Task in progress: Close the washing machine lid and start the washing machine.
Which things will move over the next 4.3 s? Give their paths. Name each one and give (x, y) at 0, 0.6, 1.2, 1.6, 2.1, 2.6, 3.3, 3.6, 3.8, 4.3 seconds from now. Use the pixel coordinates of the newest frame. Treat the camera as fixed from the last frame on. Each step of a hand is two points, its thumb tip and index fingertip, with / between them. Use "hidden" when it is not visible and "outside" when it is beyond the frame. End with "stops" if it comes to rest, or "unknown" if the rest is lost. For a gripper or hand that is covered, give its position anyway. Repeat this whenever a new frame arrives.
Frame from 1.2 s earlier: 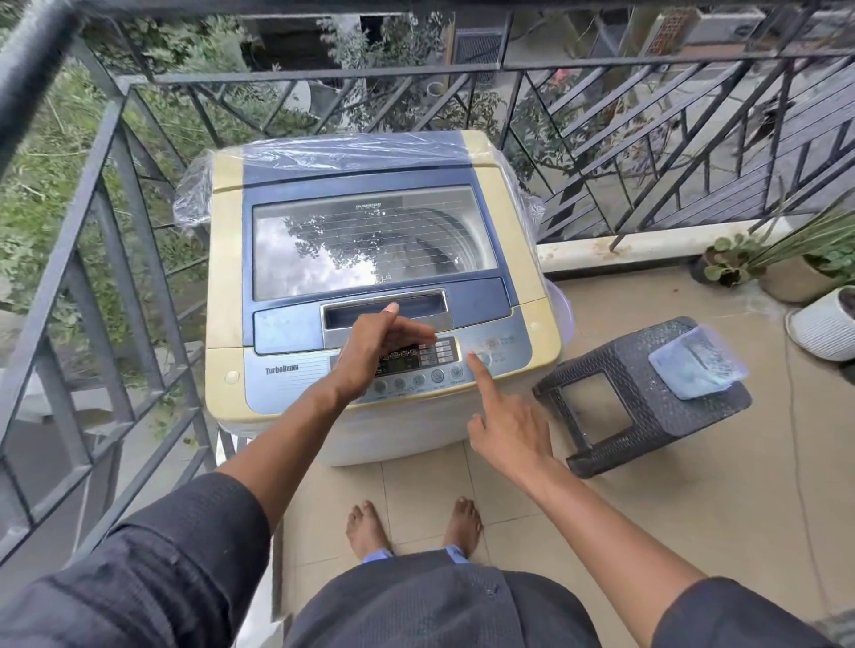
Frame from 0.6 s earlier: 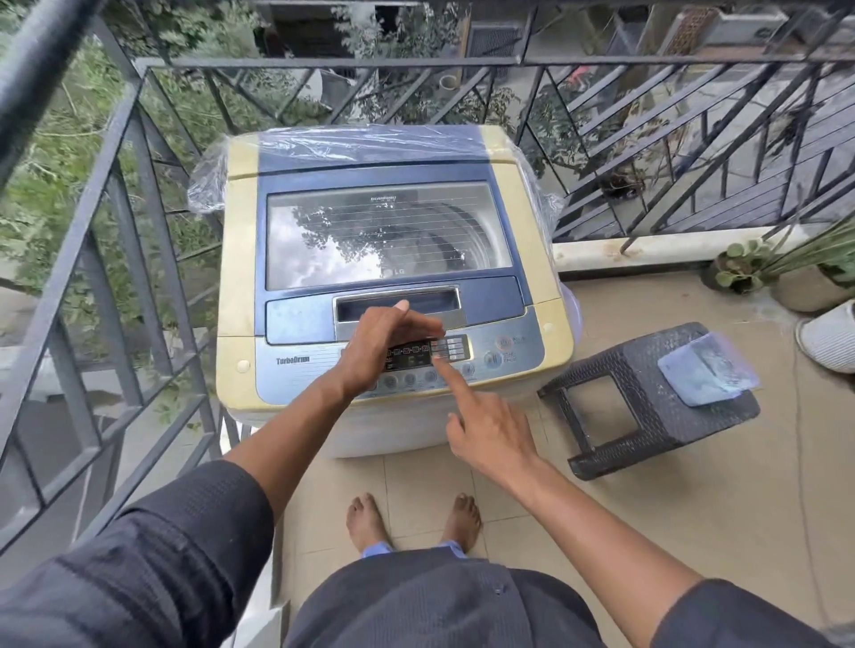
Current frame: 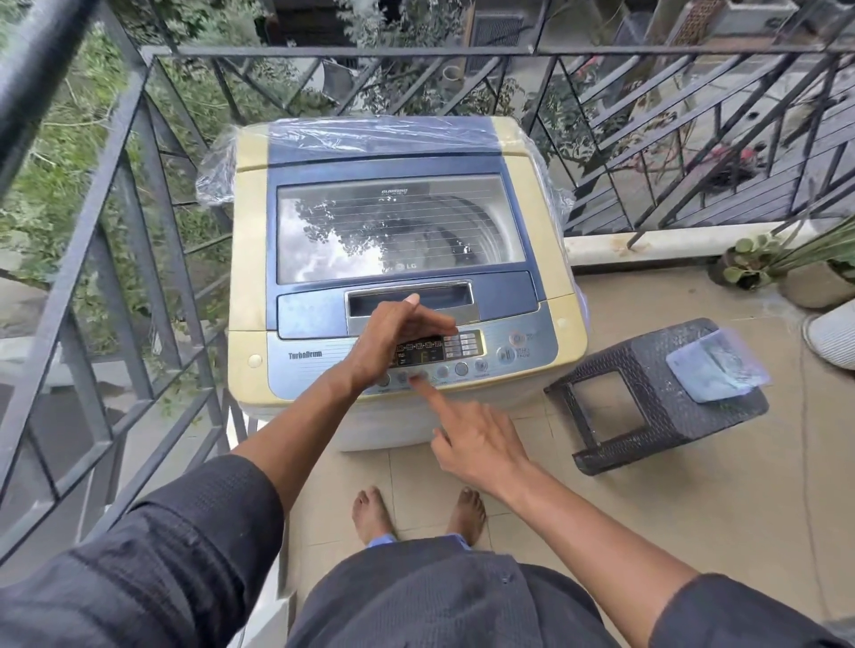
right hand: (441, 426)/(414, 362) (435, 443)/(410, 369) (443, 445)/(409, 368) (429, 434)/(417, 364) (484, 418)/(490, 350) (504, 416)/(515, 348) (509, 425)/(516, 350) (515, 427)/(515, 350) (503, 430)/(515, 352) (511, 390)/(506, 345)

